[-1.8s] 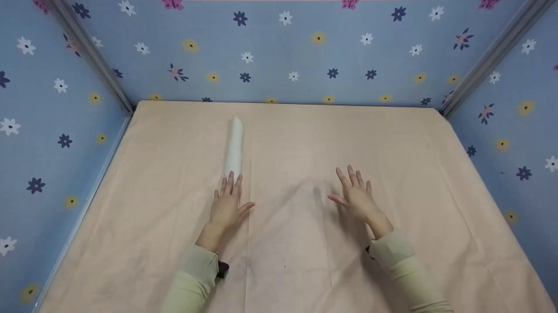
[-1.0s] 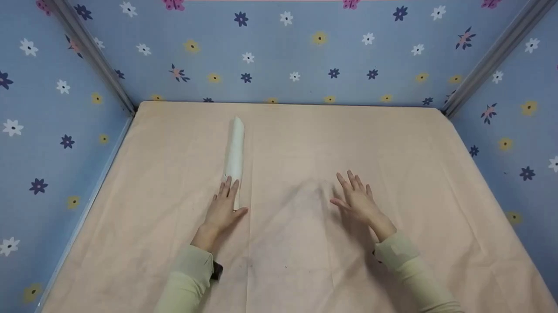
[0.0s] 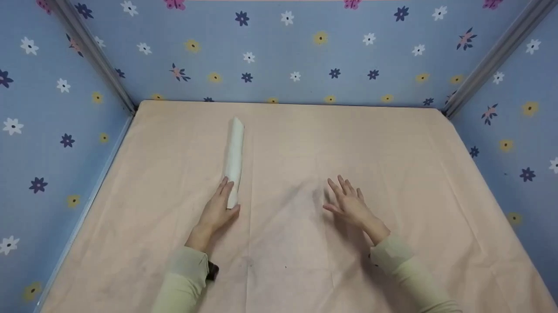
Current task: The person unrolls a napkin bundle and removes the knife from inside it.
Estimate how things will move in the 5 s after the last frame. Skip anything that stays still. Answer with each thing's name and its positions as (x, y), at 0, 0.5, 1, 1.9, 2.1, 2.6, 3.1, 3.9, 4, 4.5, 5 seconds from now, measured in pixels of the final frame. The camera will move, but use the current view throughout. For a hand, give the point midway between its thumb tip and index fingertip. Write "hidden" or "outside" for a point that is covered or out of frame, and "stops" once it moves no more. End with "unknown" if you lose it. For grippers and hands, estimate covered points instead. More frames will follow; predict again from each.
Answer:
left hand: (230, 189) (227, 188) (226, 187) (223, 186) (222, 186) (217, 187) (212, 187) (210, 188) (211, 189) (214, 191) (215, 192)

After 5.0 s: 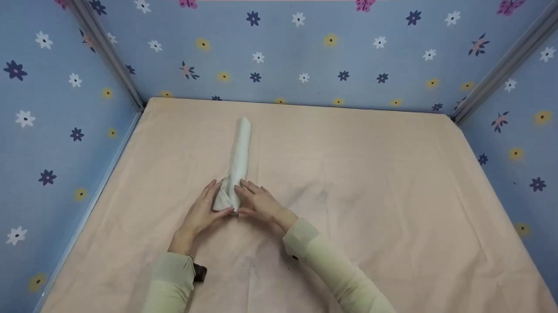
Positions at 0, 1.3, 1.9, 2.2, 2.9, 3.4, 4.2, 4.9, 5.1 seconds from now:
left hand: (221, 191) (213, 191) (204, 191) (200, 191) (191, 187) (198, 186) (206, 191) stops

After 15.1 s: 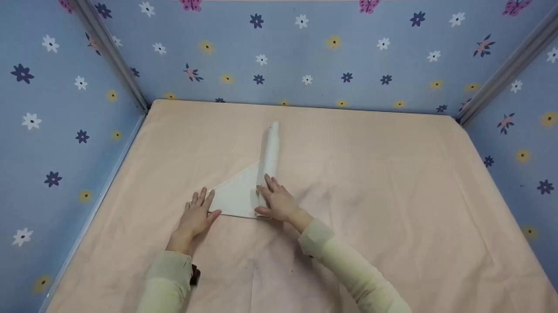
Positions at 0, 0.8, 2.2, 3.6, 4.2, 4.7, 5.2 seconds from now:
right hand: (250, 193) (261, 193) (261, 193) (260, 194) (265, 195) (270, 195) (276, 195)

